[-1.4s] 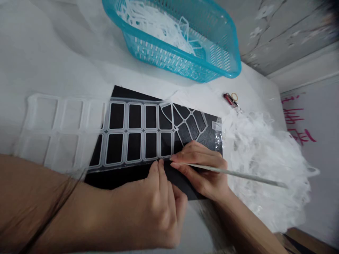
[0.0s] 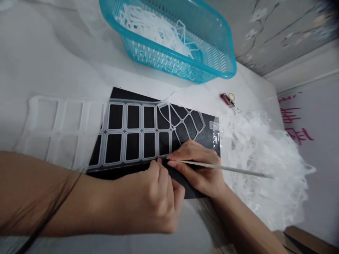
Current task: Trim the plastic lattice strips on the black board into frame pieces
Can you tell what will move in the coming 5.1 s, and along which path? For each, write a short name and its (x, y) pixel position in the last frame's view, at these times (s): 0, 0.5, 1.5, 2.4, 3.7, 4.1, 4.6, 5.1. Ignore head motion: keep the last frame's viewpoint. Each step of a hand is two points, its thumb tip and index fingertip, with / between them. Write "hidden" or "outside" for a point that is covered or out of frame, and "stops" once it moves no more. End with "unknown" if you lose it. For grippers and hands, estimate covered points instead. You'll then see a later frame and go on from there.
long thin pale craft knife: (220, 167) (220, 168) (220, 167) (218, 166) (218, 167) (217, 168) (217, 181) (226, 186)
left hand: (176, 186)/(169, 177) (175, 186)/(168, 179) (175, 184)/(167, 178) (174, 184)/(168, 177) (172, 186)/(165, 180) (172, 187)/(166, 180) (172, 192)/(167, 182) (173, 182)/(165, 182)
right hand: (171, 162)/(168, 162) (171, 162)/(167, 163) (171, 161)/(168, 160) (171, 160)/(167, 161) (172, 162)/(169, 162) (171, 162)/(167, 163) (173, 163)/(171, 165) (180, 148)/(172, 150)

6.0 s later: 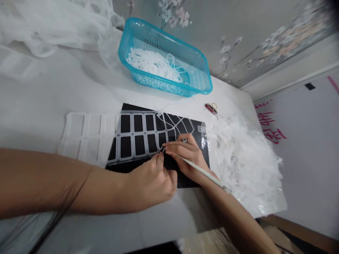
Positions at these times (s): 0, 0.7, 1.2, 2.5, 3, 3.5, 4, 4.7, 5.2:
translucent white plastic lattice strip: (123, 135) (134, 135) stops
long thin pale craft knife: (199, 169) (266, 189) (243, 211) (198, 155) (190, 182) (191, 172) (193, 161) (207, 159) (209, 178)
bunch of white plastic frame pieces: hidden (181, 212) (153, 245) (152, 188) (152, 187) (147, 183) (146, 181) (153, 178) (148, 188)
left hand: (168, 173)/(163, 176) (196, 200)/(186, 191) (165, 227)/(165, 222) (146, 179)/(145, 174) (144, 176)/(148, 172) (138, 169)/(148, 165) (145, 166)/(157, 158) (146, 170)/(151, 171) (141, 181)/(161, 183)
right hand: (172, 149)/(166, 152) (220, 180)/(217, 180) (198, 211)/(192, 200) (162, 156)/(161, 158) (160, 160)/(155, 167) unknown

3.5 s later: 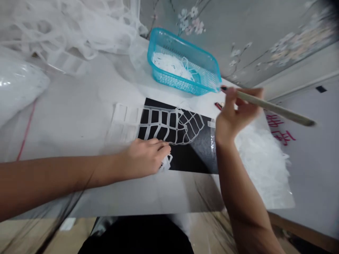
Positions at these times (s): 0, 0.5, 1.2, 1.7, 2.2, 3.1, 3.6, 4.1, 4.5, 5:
long thin pale craft knife: (206, 153) (208, 143) (218, 145) (220, 158) (208, 159) (208, 155) (205, 118) (205, 120) (209, 123) (202, 137)
bunch of white plastic frame pieces: (166, 162) (166, 160) (171, 159) (170, 163) (168, 170) (167, 166) (163, 155) stops
left hand: (159, 151)/(167, 149) (165, 149)/(175, 142) (165, 152)/(169, 154) (164, 158)/(181, 160) (161, 161)/(181, 169) (169, 162)/(180, 152) (157, 147)/(166, 143) (157, 146)/(165, 143) (156, 146)/(166, 142) (159, 144)/(167, 141)

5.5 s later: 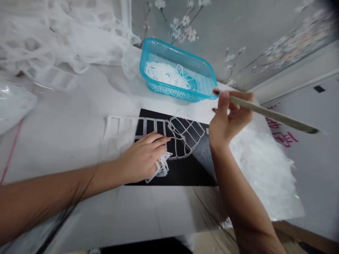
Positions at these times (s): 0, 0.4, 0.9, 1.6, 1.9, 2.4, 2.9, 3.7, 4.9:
long thin pale craft knife: (264, 111) (198, 139) (193, 127) (191, 131) (195, 134) (190, 140) (253, 106) (182, 126) (182, 133)
bunch of white plastic frame pieces: (162, 165) (158, 159) (164, 175) (164, 173) (162, 172) (163, 167) (163, 164) (157, 209) (162, 173)
left hand: (154, 155)/(162, 156) (160, 152)/(169, 146) (157, 165)/(160, 164) (157, 160)/(158, 162) (156, 159)/(157, 162) (154, 158)/(158, 160) (156, 157)/(162, 158) (165, 190)/(162, 189) (156, 157)/(154, 156)
right hand: (226, 95)/(220, 92) (179, 144)/(179, 145) (166, 132)/(166, 133) (164, 135)/(163, 136) (168, 136)/(167, 137) (164, 134)/(158, 134) (214, 96)/(212, 100) (156, 130)/(156, 129) (156, 135)/(154, 135)

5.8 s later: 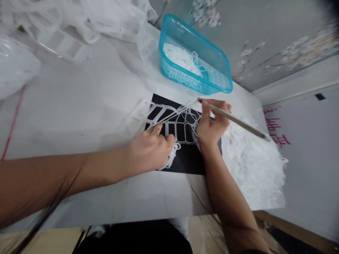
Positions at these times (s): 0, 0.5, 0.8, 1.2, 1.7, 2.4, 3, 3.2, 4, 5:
translucent white plastic lattice strip: (166, 123) (171, 124) stops
long thin pale craft knife: (232, 119) (221, 137) (228, 140) (207, 142) (207, 143) (209, 151) (210, 154) (208, 160) (243, 132) (225, 137)
bunch of white plastic frame pieces: (172, 155) (175, 158) (175, 170) (177, 170) (179, 170) (179, 170) (179, 170) (174, 168) hidden hidden
left hand: (162, 143)/(162, 146) (176, 149)/(181, 144) (178, 162)/(174, 158) (174, 169)/(167, 171) (172, 162)/(166, 166) (173, 162)/(167, 165) (171, 162)/(167, 163) (167, 161)/(167, 160) unknown
right hand: (205, 105)/(198, 103) (192, 144)/(192, 147) (201, 141)/(198, 143) (180, 143)/(180, 144) (179, 144)/(177, 143) (180, 147)/(176, 145) (181, 146)/(175, 143) (181, 146)/(175, 147) (215, 124)/(213, 126) (196, 138)/(194, 138)

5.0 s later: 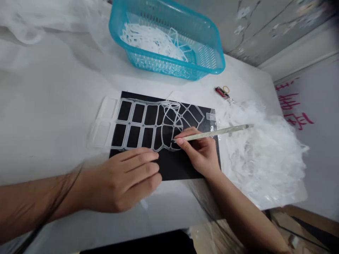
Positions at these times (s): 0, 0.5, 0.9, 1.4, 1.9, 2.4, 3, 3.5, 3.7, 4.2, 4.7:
translucent white plastic lattice strip: (151, 126) (154, 125) (155, 123) (155, 123) (155, 123) (155, 123) (155, 123) (155, 123) (156, 122) (147, 135) (147, 135)
long thin pale craft knife: (212, 133) (228, 122) (222, 143) (194, 140) (194, 142) (194, 143) (196, 149) (193, 167) (192, 157) (226, 158) (221, 150)
bunch of white plastic frame pieces: hidden hidden hidden (159, 177) (158, 176) (159, 175) hidden hidden hidden (145, 181) (143, 244)
left hand: (150, 184)/(160, 182) (153, 195)/(157, 193) (151, 181)/(153, 175) (151, 171)/(152, 166) (148, 170)/(151, 164) (147, 169)/(150, 164) (151, 170)/(152, 165) (150, 171)/(154, 163) (146, 169)/(151, 167) (136, 167)/(155, 165) (142, 222)/(143, 217)
right hand: (177, 139)/(175, 139) (197, 124)/(196, 125) (176, 139)/(174, 137) (158, 144)/(154, 145) (157, 144)/(153, 144) (157, 145)/(152, 145) (158, 147)/(154, 147) (159, 149)/(149, 151) (164, 134)/(156, 135) (166, 149)/(168, 145) (165, 147)/(163, 145)

